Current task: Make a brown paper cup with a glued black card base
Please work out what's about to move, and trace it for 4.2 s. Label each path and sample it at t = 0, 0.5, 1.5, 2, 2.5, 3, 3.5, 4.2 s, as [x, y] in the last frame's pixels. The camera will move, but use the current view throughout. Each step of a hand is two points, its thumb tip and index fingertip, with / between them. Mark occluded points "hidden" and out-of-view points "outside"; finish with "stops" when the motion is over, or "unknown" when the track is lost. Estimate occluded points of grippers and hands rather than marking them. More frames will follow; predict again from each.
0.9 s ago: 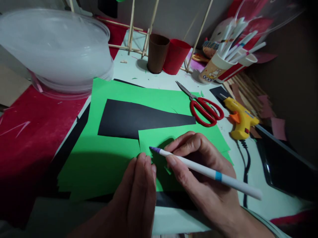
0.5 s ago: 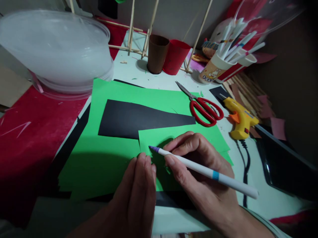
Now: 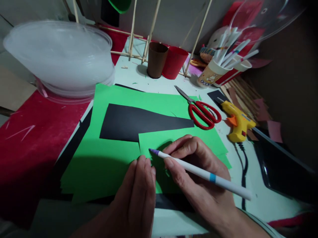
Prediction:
left hand: [149, 199]/[156, 171] [150, 196]/[155, 170] [145, 213]/[159, 173] [146, 214]/[158, 173] [145, 213]/[158, 173] [142, 212]/[157, 173] [144, 213]/[158, 174] [144, 214]/[158, 173]

